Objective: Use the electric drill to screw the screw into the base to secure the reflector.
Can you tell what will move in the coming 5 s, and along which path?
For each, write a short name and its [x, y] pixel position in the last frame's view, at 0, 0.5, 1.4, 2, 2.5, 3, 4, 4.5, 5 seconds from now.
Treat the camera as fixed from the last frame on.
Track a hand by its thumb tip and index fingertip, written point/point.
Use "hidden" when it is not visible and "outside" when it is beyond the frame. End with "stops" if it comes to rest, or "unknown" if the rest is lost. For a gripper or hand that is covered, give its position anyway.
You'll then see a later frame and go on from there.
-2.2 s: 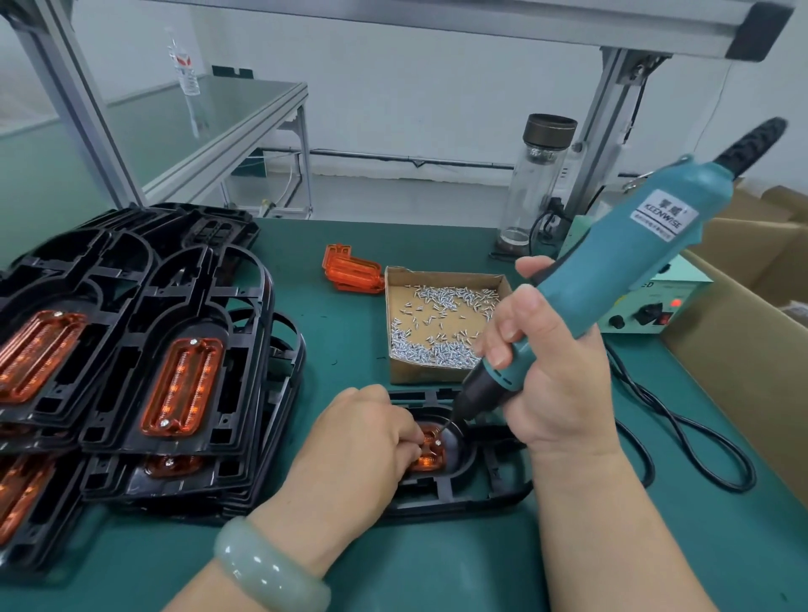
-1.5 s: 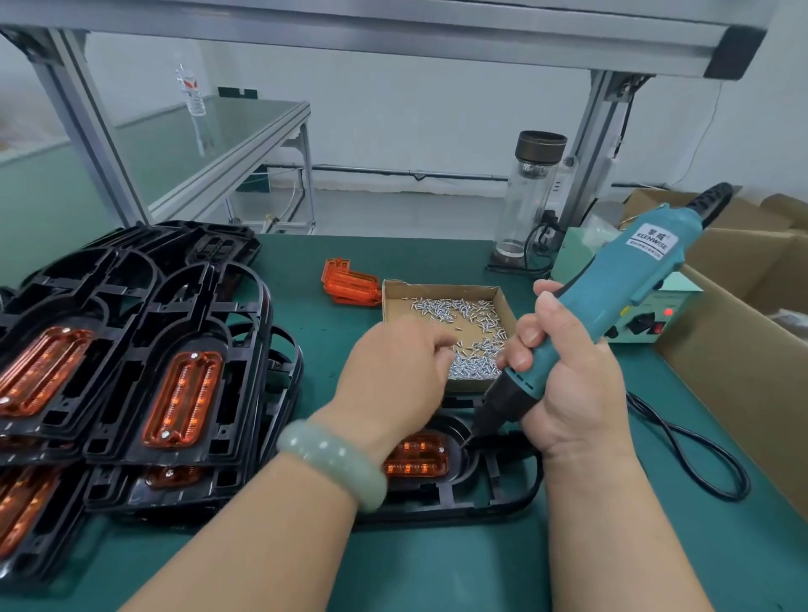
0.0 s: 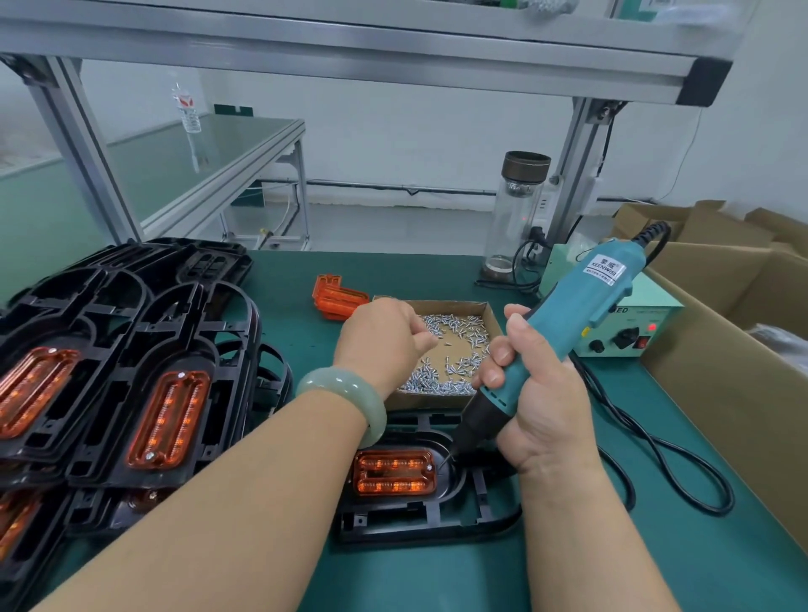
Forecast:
teal electric screwdriver: [555, 331] [544, 341] [534, 354] [531, 364] [532, 365] [529, 366] [526, 365] [545, 359] [532, 352]
small silver screw: hidden hidden hidden hidden [396, 427] [398, 427] [404, 427] [406, 435] [399, 458]
left hand: [429, 328]/[427, 345] [419, 375]/[417, 366] [385, 395]/[391, 379] [379, 419]/[386, 415] [388, 431]/[399, 425] [393, 433]/[401, 422] [406, 432]/[411, 426] [395, 467]/[390, 424] [390, 497]/[391, 452]
right hand: [509, 318]/[508, 313] [507, 317]/[506, 313] [513, 318]/[507, 321] [533, 319]/[519, 331] [532, 317]/[520, 335] [525, 319]/[514, 338] [529, 318]/[516, 327] [544, 312]/[530, 329] [517, 310]/[508, 324]

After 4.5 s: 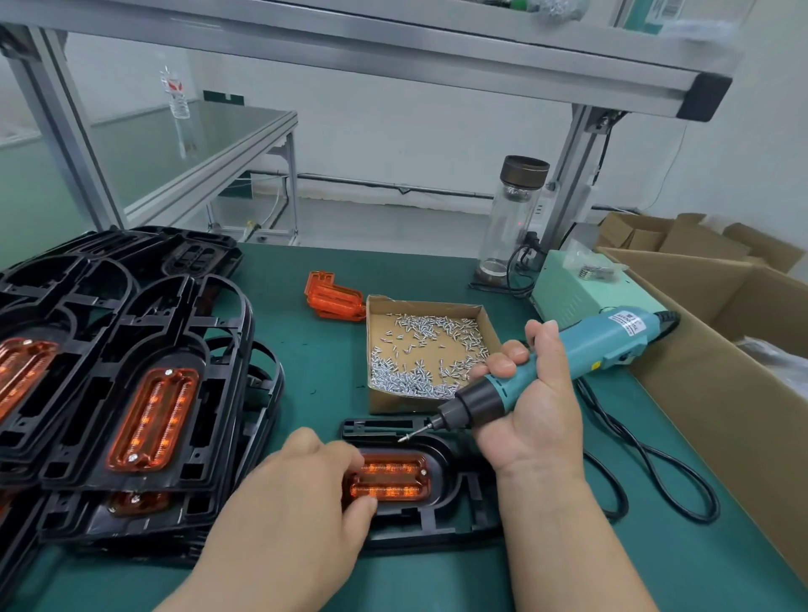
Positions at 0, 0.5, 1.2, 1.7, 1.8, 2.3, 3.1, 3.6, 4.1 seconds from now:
teal electric screwdriver: [545, 366] [533, 359] [513, 331] [498, 324] [493, 324] [477, 319] [457, 310] [472, 322] [480, 321]
small silver screw: [403, 439] [395, 463] [373, 461] [371, 463] [370, 463] hidden hidden hidden hidden
left hand: [392, 472]/[386, 428] [384, 502]/[387, 456] [381, 468]/[379, 428] [383, 465]/[378, 427] [383, 466]/[378, 428] [384, 467]/[377, 428] [396, 474]/[390, 451] [399, 470]/[392, 429] [398, 469]/[393, 424]
right hand: [546, 318]/[531, 335] [520, 315]/[509, 329] [465, 309]/[468, 307] [445, 309]/[449, 302] [438, 310]/[443, 300] [421, 314]/[425, 302] [370, 348]/[383, 324] [401, 336]/[405, 313] [409, 331]/[410, 313]

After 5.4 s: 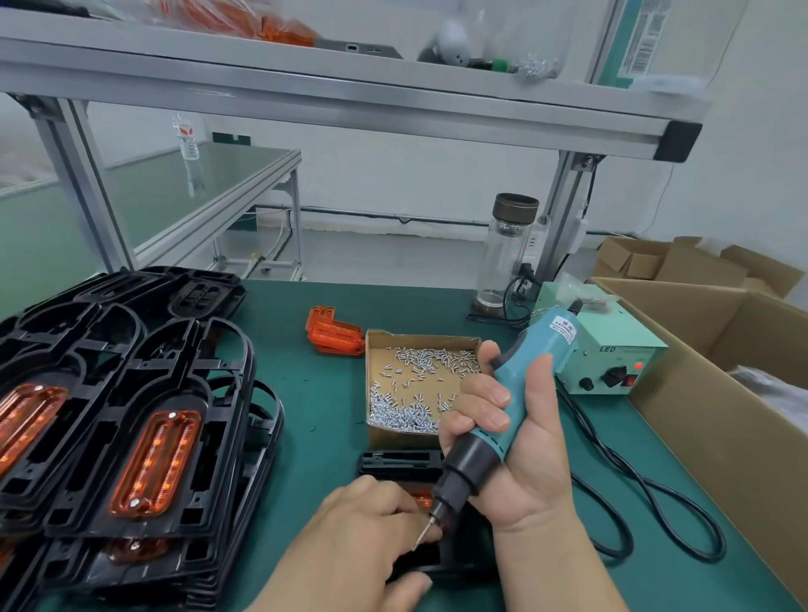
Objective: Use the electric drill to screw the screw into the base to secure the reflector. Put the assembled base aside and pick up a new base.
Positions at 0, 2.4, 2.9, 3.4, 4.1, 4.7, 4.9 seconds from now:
teal electric screwdriver: [511, 397] [483, 411] [479, 409] [479, 412] [478, 409] [471, 404] [470, 394]
black base with orange reflector: [427, 517] hidden hidden [44, 327] [74, 351] [31, 410] [31, 410]
black plastic base: [199, 299] [199, 299] [199, 299] [199, 299] [199, 299] [213, 291] [217, 289]
right hand: [548, 365]/[489, 347] [493, 359]/[453, 365] [491, 361]/[449, 365] [491, 360]/[449, 366] [491, 361]/[450, 367] [514, 370]/[453, 358] [510, 374]/[447, 360]

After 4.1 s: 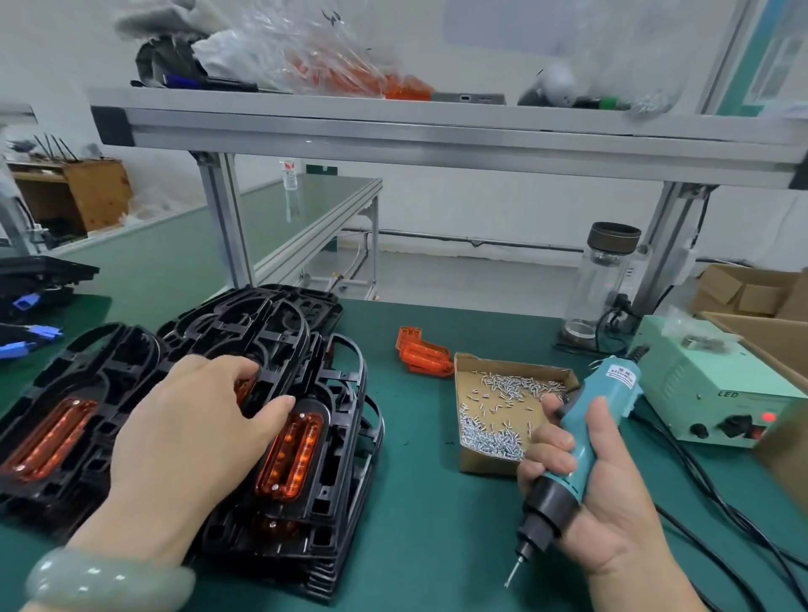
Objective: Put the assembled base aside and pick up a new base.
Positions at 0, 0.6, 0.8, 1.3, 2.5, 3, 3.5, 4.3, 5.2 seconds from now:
teal electric screwdriver: [581, 442] [579, 435] [579, 425] [582, 382] [633, 431] [632, 439] [646, 436] [631, 438] [619, 437]
black base with orange reflector: [240, 353] [199, 398] stops
black plastic base: [307, 310] [323, 304] [328, 302] [339, 298] [533, 493] [494, 462] [508, 491] [509, 560] [509, 560]
left hand: [292, 389]/[254, 361] [364, 244]/[358, 268] [379, 283]/[373, 293] [340, 345]/[324, 341] [556, 404]/[558, 407] [520, 533]/[530, 451] [546, 543]/[540, 457] [531, 479]/[511, 487] [442, 359]/[442, 336]
right hand: [596, 393]/[550, 395] [633, 405]/[555, 387] [628, 408]/[550, 389] [624, 424]/[543, 388] [660, 380]/[588, 391] [647, 384]/[589, 401] [673, 381]/[602, 391] [657, 379]/[587, 392] [640, 380]/[575, 392]

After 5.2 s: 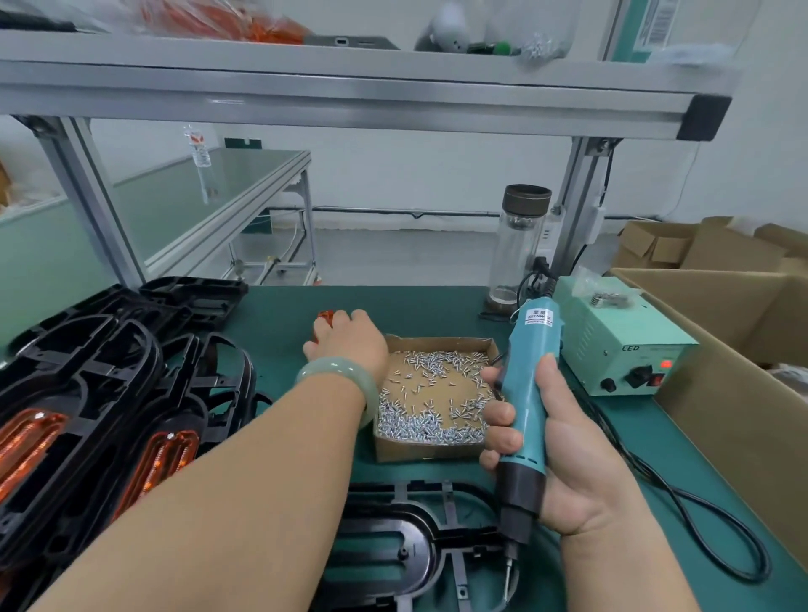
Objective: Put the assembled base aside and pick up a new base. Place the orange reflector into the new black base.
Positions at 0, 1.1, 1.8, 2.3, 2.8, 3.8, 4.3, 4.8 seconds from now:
teal electric screwdriver: [526, 410] [497, 419] [498, 422] [497, 424] [497, 422] [505, 421] stops
orange reflector: [338, 331] [381, 317] [401, 450] [393, 497] [371, 555] [399, 545] [398, 555] [383, 555]
left hand: [358, 345]/[359, 319] [400, 335]/[372, 302] [452, 483]/[411, 424] [442, 520]/[414, 457] [405, 546]/[395, 462] [395, 500]/[405, 517] [397, 522]/[418, 510] [414, 418]/[410, 445]
right hand: [543, 349]/[484, 369] [505, 359]/[454, 383] [504, 359]/[453, 381] [506, 359]/[456, 383] [505, 361]/[456, 383] [516, 358]/[461, 379] [498, 367]/[462, 385] [485, 376]/[455, 386]

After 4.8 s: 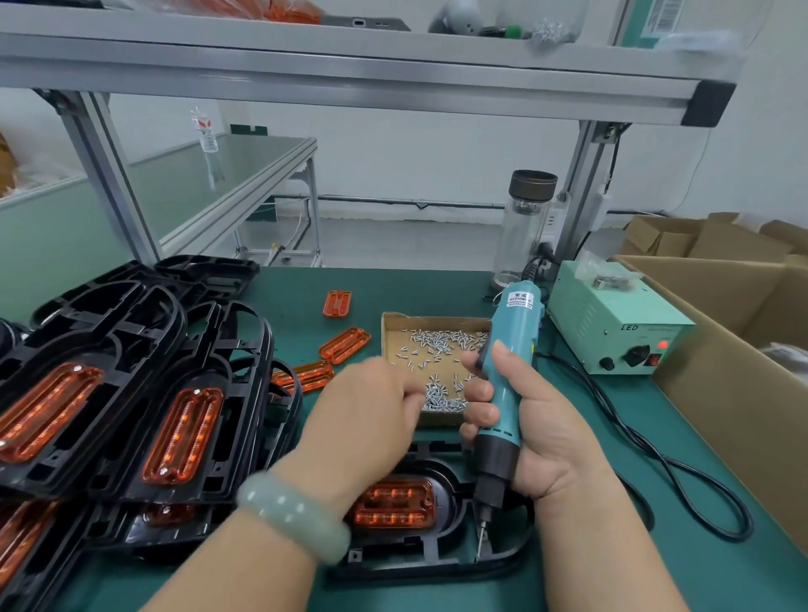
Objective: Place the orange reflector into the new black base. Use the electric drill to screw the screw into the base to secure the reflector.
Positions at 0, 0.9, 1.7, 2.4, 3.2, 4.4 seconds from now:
teal electric screwdriver: [508, 389] [498, 390] [537, 379] [547, 380] [550, 377] [551, 345]
small silver screw: hidden hidden hidden [400, 441] [401, 441] [429, 487]
left hand: [421, 384]/[418, 408] [422, 341]/[428, 348] [370, 435]/[375, 406] [392, 439]/[405, 443] [393, 431]/[402, 473] [410, 477]/[422, 468]
right hand: [490, 343]/[461, 355] [479, 344]/[455, 358] [527, 330]/[521, 344] [534, 332]/[534, 342] [532, 337]/[535, 329] [506, 330]/[504, 322]

